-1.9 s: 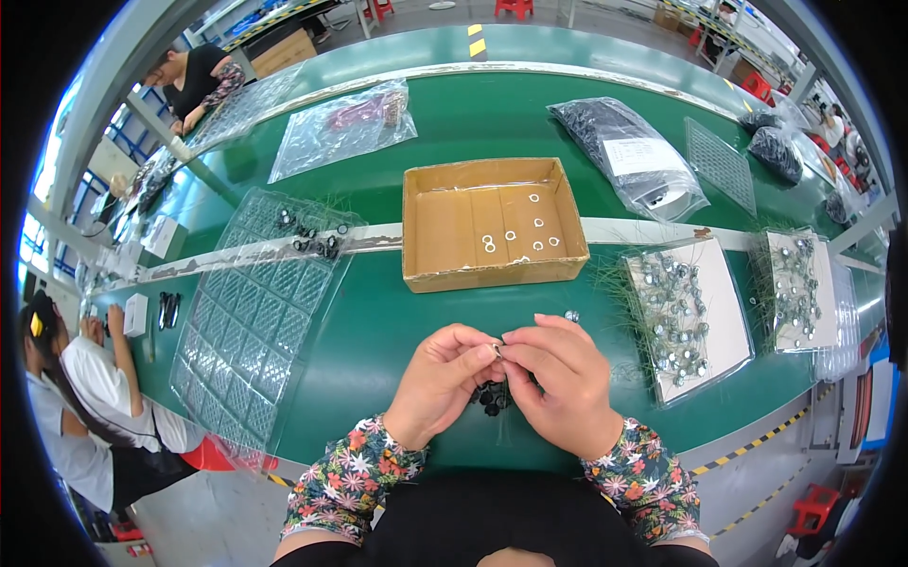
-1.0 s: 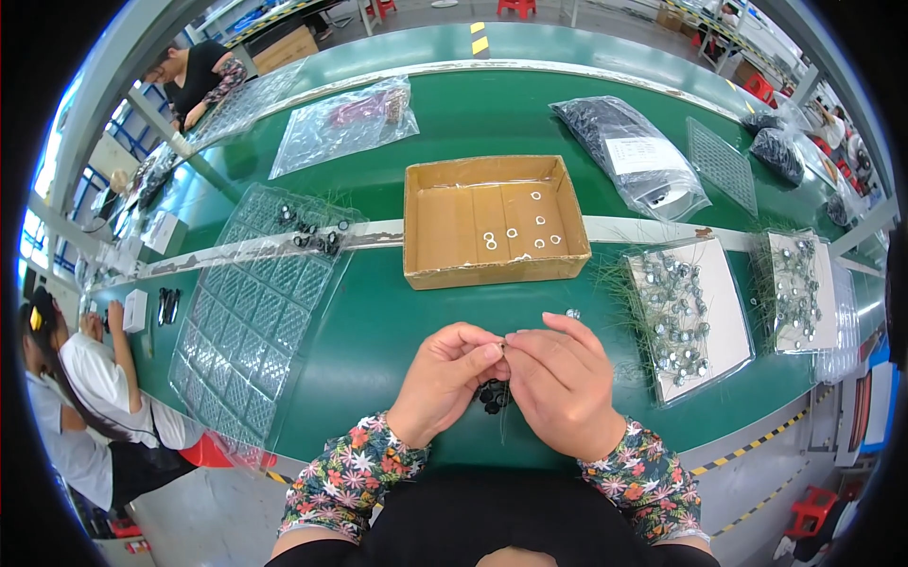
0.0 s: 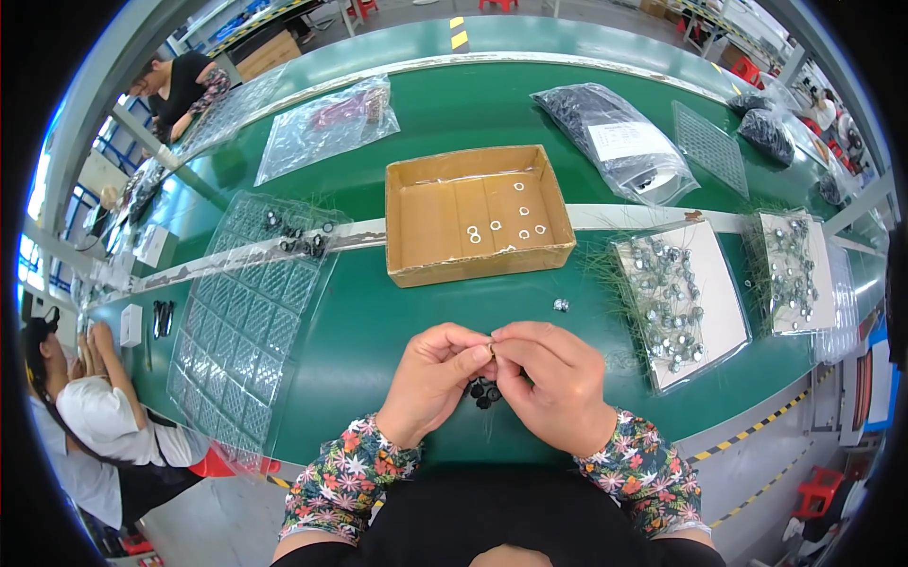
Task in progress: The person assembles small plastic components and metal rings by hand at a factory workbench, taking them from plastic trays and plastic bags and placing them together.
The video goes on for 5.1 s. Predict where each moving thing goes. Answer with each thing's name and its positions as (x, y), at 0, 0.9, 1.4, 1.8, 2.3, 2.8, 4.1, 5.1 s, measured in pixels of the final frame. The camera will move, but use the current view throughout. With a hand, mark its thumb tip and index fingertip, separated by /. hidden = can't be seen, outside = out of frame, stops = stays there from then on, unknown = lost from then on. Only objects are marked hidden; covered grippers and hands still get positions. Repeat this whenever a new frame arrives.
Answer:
small silver speaker driver with thin wires: (490, 347) (461, 320) (459, 312) (458, 312) (465, 320) (469, 323) (474, 337) (550, 308)
small white ring: (491, 344) (509, 271) (516, 238) stops
left hand: (484, 351)/(490, 345) (455, 322)/(469, 305) (450, 313)/(462, 297) (457, 316)/(460, 300) (456, 322)/(455, 294) (466, 331)/(462, 318) (463, 327)/(465, 331) (462, 340)/(466, 330)
right hand: (513, 358)/(511, 347) (526, 197)/(529, 201) (469, 325)/(484, 292) (475, 328)/(474, 315) (482, 320)/(487, 312) (484, 328)/(485, 316) (489, 344)/(493, 328) (553, 320)/(562, 301)

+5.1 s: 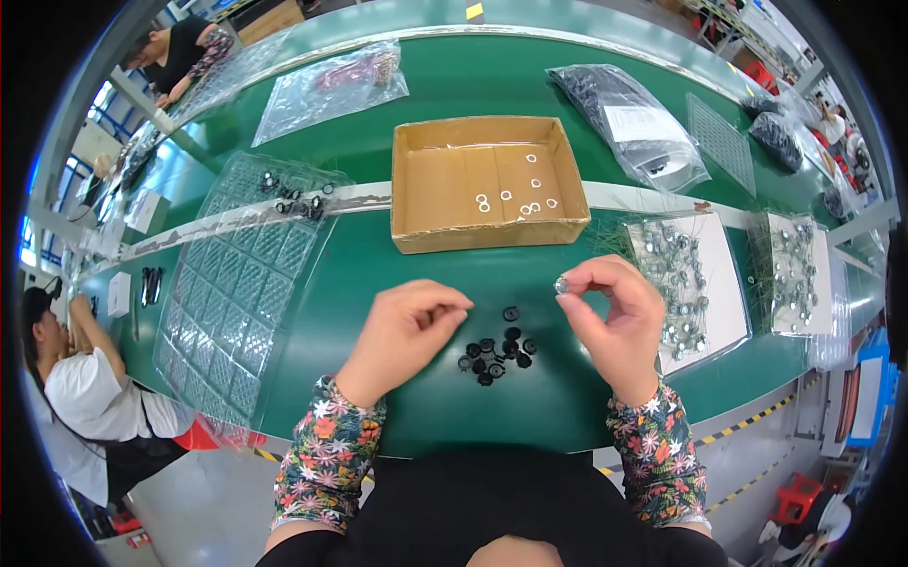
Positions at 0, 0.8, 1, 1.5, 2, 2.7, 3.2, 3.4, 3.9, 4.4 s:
small silver speaker driver with thin wires: (562, 285) (547, 303) (516, 323) (499, 326) (507, 321) stops
round black plastic housing: (511, 313) (478, 299) (477, 314) (483, 317) (490, 313) (484, 322) (490, 325) (490, 324) (488, 324) (494, 317)
left hand: (464, 313)/(469, 303) (477, 310)/(488, 288) (461, 312)/(484, 293) (461, 306)/(492, 299) (476, 316)/(502, 292) (481, 326)/(498, 310) (486, 335)/(504, 314) (485, 334)/(504, 314) (478, 328)/(499, 312) (482, 324)/(499, 301)
right hand: (563, 298)/(575, 279) (554, 315)/(566, 296) (527, 335)/(537, 316) (514, 336)/(527, 317) (520, 331)/(534, 314) (529, 324)/(537, 306) (528, 325)/(533, 308) (525, 325)/(533, 307) (524, 325)/(535, 308) (525, 329)/(536, 314)

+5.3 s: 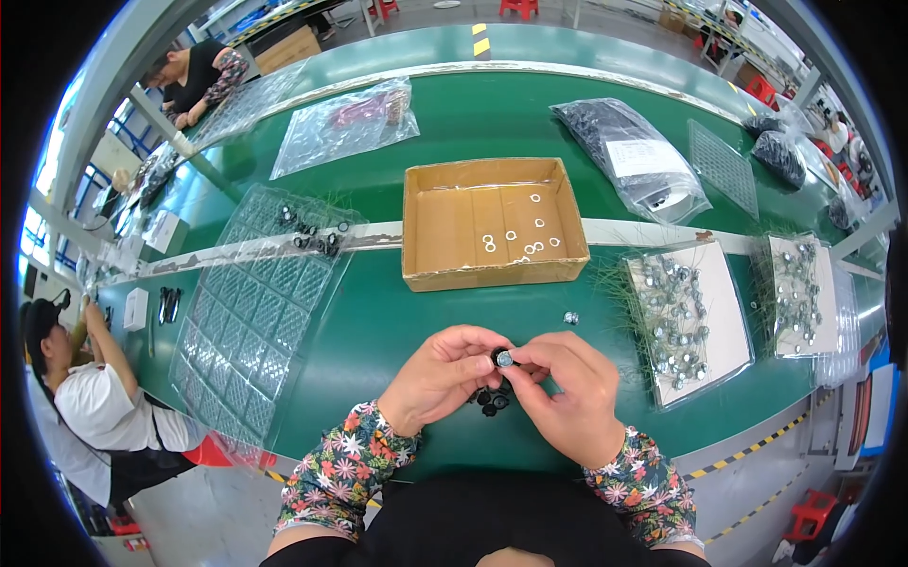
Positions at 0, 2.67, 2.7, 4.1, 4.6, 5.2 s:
right hand: (520, 368)/(528, 356) (521, 373)/(528, 363) (521, 373)/(528, 363) (515, 379)/(510, 369) (514, 389)/(508, 366) (500, 388)/(499, 363)

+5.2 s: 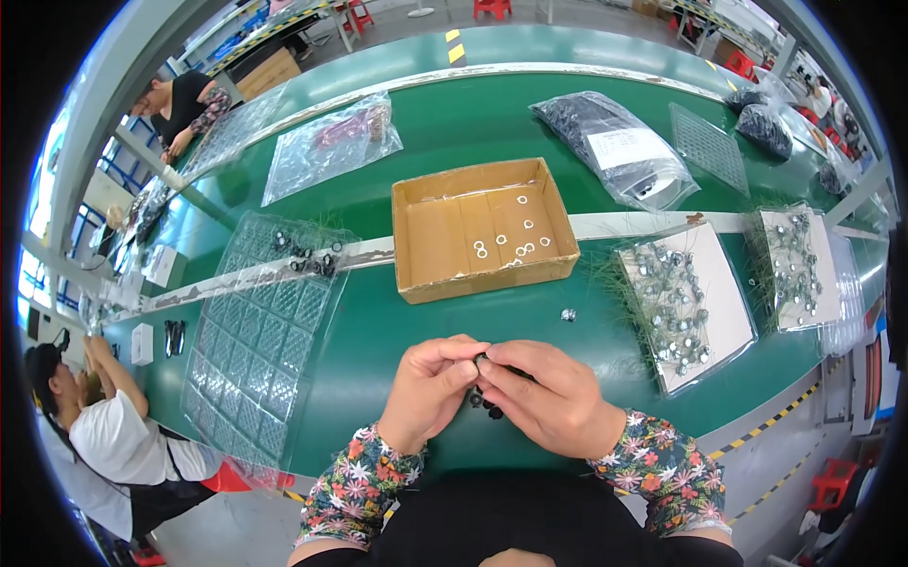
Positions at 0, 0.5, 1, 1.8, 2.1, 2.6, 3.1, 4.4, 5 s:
round black plastic housing: (481, 361) (495, 363) (498, 355) (498, 356) (507, 357) (507, 373) (511, 391) (499, 352) (495, 353)
left hand: (478, 371)/(487, 349) (486, 369)/(496, 353) (497, 368)/(507, 338) (495, 366)/(508, 340) (497, 364)/(512, 340) (505, 385)/(498, 366) (513, 401)/(495, 397) (497, 360)/(503, 343) (496, 359)/(499, 347)
right hand: (501, 392)/(497, 369) (509, 366)/(521, 358) (509, 355)/(519, 352) (512, 354)/(515, 356) (513, 354)/(515, 354) (526, 372)/(524, 362) (521, 388)/(517, 378) (512, 354)/(517, 354) (506, 358)/(517, 358)

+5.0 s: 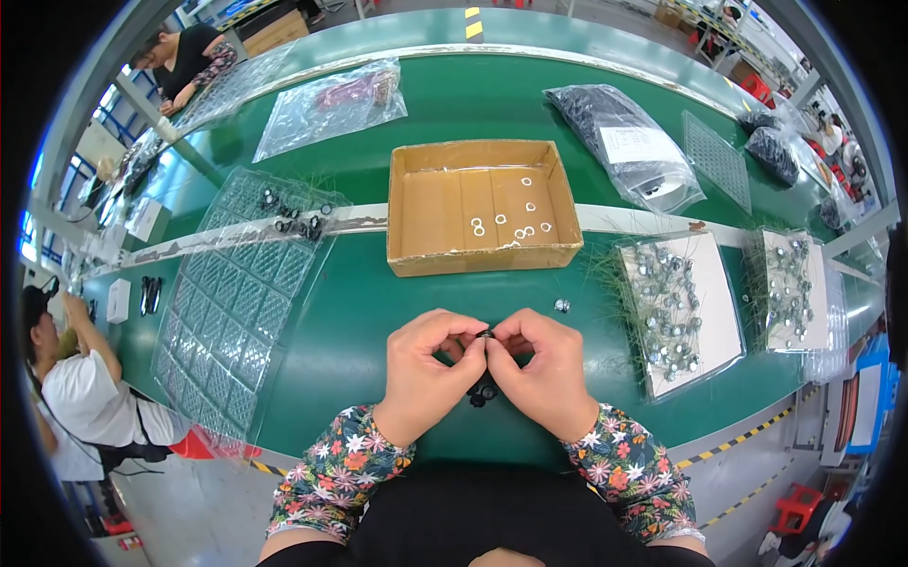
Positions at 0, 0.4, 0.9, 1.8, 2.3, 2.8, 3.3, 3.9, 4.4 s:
small silver speaker driver with thin wires: (488, 329) (488, 328) (487, 325) (484, 330) (483, 333) (487, 345) (472, 343) (458, 349) (452, 357)
round black plastic housing: (485, 335) (486, 330) (487, 327) (485, 332) (484, 335) (487, 346) (472, 345) (459, 350) (454, 358)
left hand: (485, 342)/(490, 328) (482, 335)/(485, 325) (485, 334)/(489, 315) (485, 345)/(498, 317) (487, 348)/(497, 321) (489, 359)/(499, 333) (480, 359)/(481, 333) (471, 365)/(480, 339) (466, 370)/(473, 348)
right hand: (496, 341)/(507, 342) (495, 338)/(509, 342) (497, 330)/(509, 338) (502, 330)/(502, 339) (503, 333)/(504, 341) (500, 346)/(507, 347) (503, 347)/(499, 354) (500, 361)/(504, 360) (506, 361)/(512, 361)

